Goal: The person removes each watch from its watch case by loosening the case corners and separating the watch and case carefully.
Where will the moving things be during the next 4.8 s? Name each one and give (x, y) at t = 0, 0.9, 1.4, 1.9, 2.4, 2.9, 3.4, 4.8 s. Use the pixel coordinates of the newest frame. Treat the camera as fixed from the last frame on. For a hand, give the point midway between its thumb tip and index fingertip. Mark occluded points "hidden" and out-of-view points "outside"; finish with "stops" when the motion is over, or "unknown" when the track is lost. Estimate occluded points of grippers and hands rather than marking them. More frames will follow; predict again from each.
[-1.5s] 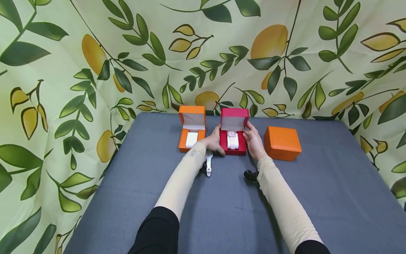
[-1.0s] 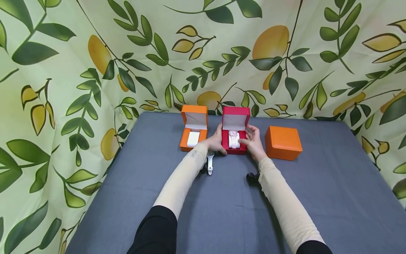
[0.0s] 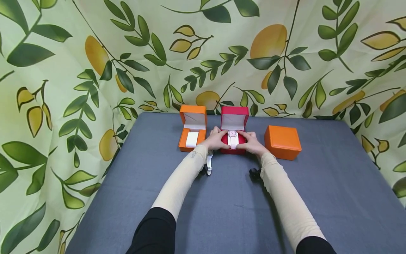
pink watch: (233, 135) (235, 135) (236, 136) (236, 136) (236, 136) (236, 136) (238, 141) (239, 142)

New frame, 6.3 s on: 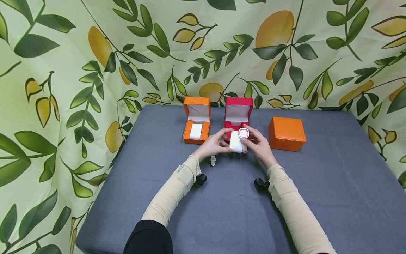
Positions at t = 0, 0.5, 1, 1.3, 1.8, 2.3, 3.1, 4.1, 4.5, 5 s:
pink watch: (244, 134) (246, 131) (249, 132) (253, 134) (254, 138) (254, 143) (256, 143) (257, 159) (257, 159) hidden
white watch cushion: (236, 141) (236, 142) (236, 143) (235, 143) (234, 142) (236, 142) (236, 142) (238, 128) stops
left hand: (236, 140) (236, 141) (235, 142) (234, 143) (233, 141) (235, 141) (235, 141) (236, 128) stops
right hand: (246, 132) (249, 129) (252, 131) (255, 132) (257, 136) (257, 141) (260, 142) (245, 128) stops

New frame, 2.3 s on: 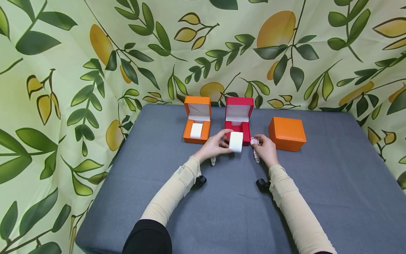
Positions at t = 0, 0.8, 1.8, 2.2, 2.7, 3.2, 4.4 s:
pink watch: (254, 143) (257, 143) (261, 154) stops
white watch cushion: (236, 142) (236, 142) (238, 128) (239, 129) (237, 129) stops
left hand: (235, 141) (236, 141) (237, 127) stops
right hand: (258, 140) (261, 142) (246, 128) (246, 128) (245, 128) stops

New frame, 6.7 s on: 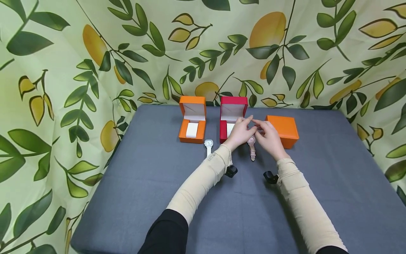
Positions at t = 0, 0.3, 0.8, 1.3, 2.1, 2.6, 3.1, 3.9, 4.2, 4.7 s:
left hand: (257, 121) (271, 121) (280, 131) (281, 135) (282, 137) (281, 135) (276, 131) (278, 132) (277, 133) (276, 141)
right hand: (257, 126) (272, 125) (291, 128) (294, 129) (293, 133) (295, 133) (298, 132) (297, 131) (300, 127) (302, 122)

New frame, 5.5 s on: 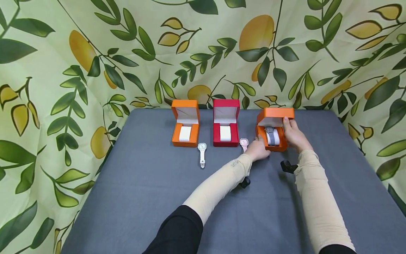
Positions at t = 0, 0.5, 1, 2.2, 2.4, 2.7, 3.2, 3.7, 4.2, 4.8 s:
left hand: (268, 142) (269, 140) (268, 141) (267, 141) (266, 140) (270, 135) (271, 138) (272, 137) (274, 135) (276, 135)
right hand: (291, 119) (290, 119) (289, 126) (290, 124) (291, 126) (282, 132) (282, 133) (282, 137) (283, 137) (285, 138)

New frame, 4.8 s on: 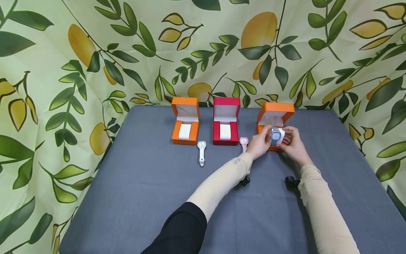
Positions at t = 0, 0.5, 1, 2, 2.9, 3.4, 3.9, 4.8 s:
blue watch: (276, 136) (278, 139) (273, 138) (268, 135) (265, 140) stops
white watch cushion: (278, 136) (281, 136) (276, 137) (270, 141) (260, 145) (258, 146) (257, 146) (256, 149)
left hand: (277, 135) (277, 136) (272, 134) (268, 136) (262, 140) (258, 140) (256, 141) (254, 143)
right hand: (286, 138) (288, 138) (282, 137) (278, 137) (266, 139) stops

